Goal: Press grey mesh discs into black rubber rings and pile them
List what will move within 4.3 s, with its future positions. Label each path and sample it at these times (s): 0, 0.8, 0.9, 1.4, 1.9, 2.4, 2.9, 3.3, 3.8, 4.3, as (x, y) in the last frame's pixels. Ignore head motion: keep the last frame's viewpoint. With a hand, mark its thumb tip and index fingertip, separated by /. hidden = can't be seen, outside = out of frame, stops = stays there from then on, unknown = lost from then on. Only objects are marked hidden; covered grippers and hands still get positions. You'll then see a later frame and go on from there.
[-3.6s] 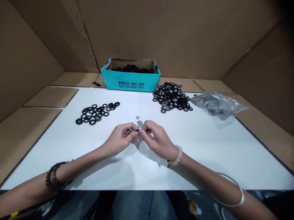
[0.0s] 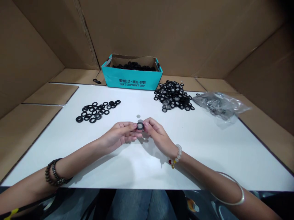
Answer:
black rubber ring with mesh disc: (140, 126) (138, 133) (137, 132) (138, 130) (166, 103) hidden hidden hidden hidden hidden
black rubber ring: hidden hidden hidden hidden (93, 106) (100, 99) (130, 117) (138, 120) (138, 122) (139, 123)
grey mesh disc: hidden hidden hidden hidden hidden hidden (148, 122) (139, 124) stops
left hand: (138, 125)/(140, 128) (140, 132)/(132, 123) (140, 131)/(132, 122) (139, 128)/(132, 122) (93, 107)/(91, 106) (101, 101)/(98, 103) (131, 116)/(129, 120) (138, 123)/(136, 124) stops
right hand: (144, 123)/(144, 129) (136, 136)/(139, 127) (138, 136)/(135, 126) (138, 131)/(140, 126) (168, 106)/(167, 101) (148, 123)/(143, 122) (150, 121)/(147, 123) (141, 121)/(142, 124) (140, 124)/(141, 121) (140, 123)/(141, 126)

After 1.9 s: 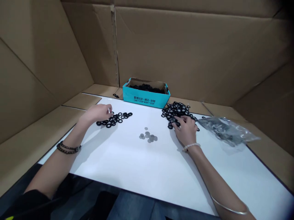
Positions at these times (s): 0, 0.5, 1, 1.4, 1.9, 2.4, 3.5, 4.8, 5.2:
black rubber ring: (112, 114) (120, 109) (140, 126) (147, 130) (147, 131) (148, 131) (148, 135) (146, 139) (148, 137)
grey mesh disc: hidden hidden (154, 134) (147, 133) (147, 133) (148, 133) (148, 135) hidden (148, 137)
left hand: (112, 114)/(110, 114) (121, 111)/(117, 112) (142, 126)/(139, 129) (147, 132)/(145, 133) (148, 132)/(145, 134) (148, 132)/(146, 135) (148, 135)/(146, 137) (150, 142)/(146, 143) (149, 137)/(145, 138)
right hand: (174, 123)/(174, 118) (154, 135)/(150, 134) (157, 133)/(154, 135) (149, 131)/(150, 133) (148, 133)/(149, 131) (149, 131)/(149, 134) (148, 134)/(149, 137) (148, 140)/(149, 143) (147, 136)/(148, 138)

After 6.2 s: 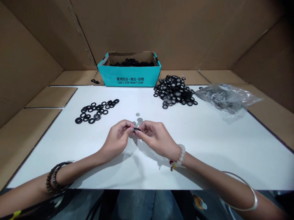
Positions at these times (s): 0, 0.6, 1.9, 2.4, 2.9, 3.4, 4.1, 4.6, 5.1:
black rubber ring: (136, 129) (137, 129) (138, 130) (140, 132) (142, 134) (138, 130) (138, 129) (138, 129) (140, 131)
left hand: (134, 128)/(135, 130) (133, 127)/(133, 129) (136, 127)/(136, 130) (140, 129)/(138, 133) (141, 134)/(139, 138) (140, 128)/(139, 134) (137, 127)/(135, 131) (135, 127)/(135, 130) (138, 128)/(137, 133)
right hand: (136, 132)/(138, 136) (138, 131)/(140, 135) (139, 132)/(140, 136) (140, 133)/(140, 137) (140, 135)/(142, 136) (138, 131)/(139, 136) (138, 131)/(143, 135) stops

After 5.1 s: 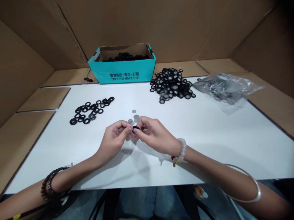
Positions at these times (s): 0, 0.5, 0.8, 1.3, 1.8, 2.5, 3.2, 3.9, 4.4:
black rubber ring: (136, 128) (134, 124) (133, 124) (132, 126) (133, 130) (133, 124) (133, 127) (131, 130) (140, 112)
grey mesh disc: hidden (134, 124) (133, 124) (132, 126) (132, 130) (133, 124) (133, 127) (131, 130) (140, 112)
left hand: (133, 126)/(132, 131) (131, 123)/(132, 131) (132, 124)/(135, 130) (133, 126)/(136, 132) (134, 129)/(135, 134) (130, 123)/(133, 126) (133, 128)/(133, 134) (134, 130)/(131, 137) (124, 116)/(127, 115)
right hand: (134, 131)/(140, 133) (135, 121)/(135, 128) (135, 122)/(134, 128) (133, 122)/(136, 130) (134, 133)/(128, 129) (132, 127)/(132, 124) (131, 130)/(135, 128) (133, 134)/(127, 124) (142, 116)/(141, 110)

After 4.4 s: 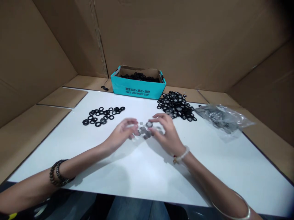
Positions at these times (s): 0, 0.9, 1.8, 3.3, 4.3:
black rubber ring: hidden (111, 107) (140, 132) (142, 134) (142, 135)
grey mesh disc: hidden (147, 132) (141, 135) stops
left hand: (136, 125)/(138, 125) (115, 109)/(115, 106) (141, 135)/(137, 136) (143, 138)/(141, 141) (140, 136)/(139, 138)
right hand: (151, 128)/(150, 123) (148, 135)/(144, 133) (141, 134)/(145, 136) (143, 134)/(144, 138) (145, 135)/(145, 139)

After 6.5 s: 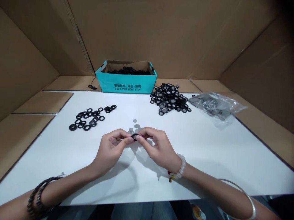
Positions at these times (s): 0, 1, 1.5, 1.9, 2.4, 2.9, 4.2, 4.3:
black rubber ring: (135, 136) (136, 138) (136, 137) (136, 138) (134, 138) (135, 142) stops
left hand: (133, 138)/(132, 141) (136, 139)/(133, 141) (138, 139)/(134, 139) (137, 139)/(135, 141) (139, 141)/(135, 142) (139, 144)/(137, 146) (139, 142)/(134, 142) (139, 143)/(135, 143)
right hand: (137, 136)/(136, 142) (137, 138)/(139, 144) (135, 139)/(143, 142) (135, 142)/(144, 143) (138, 140)/(141, 146) (139, 142)/(142, 148) (138, 143)/(143, 151) (137, 143)/(145, 152)

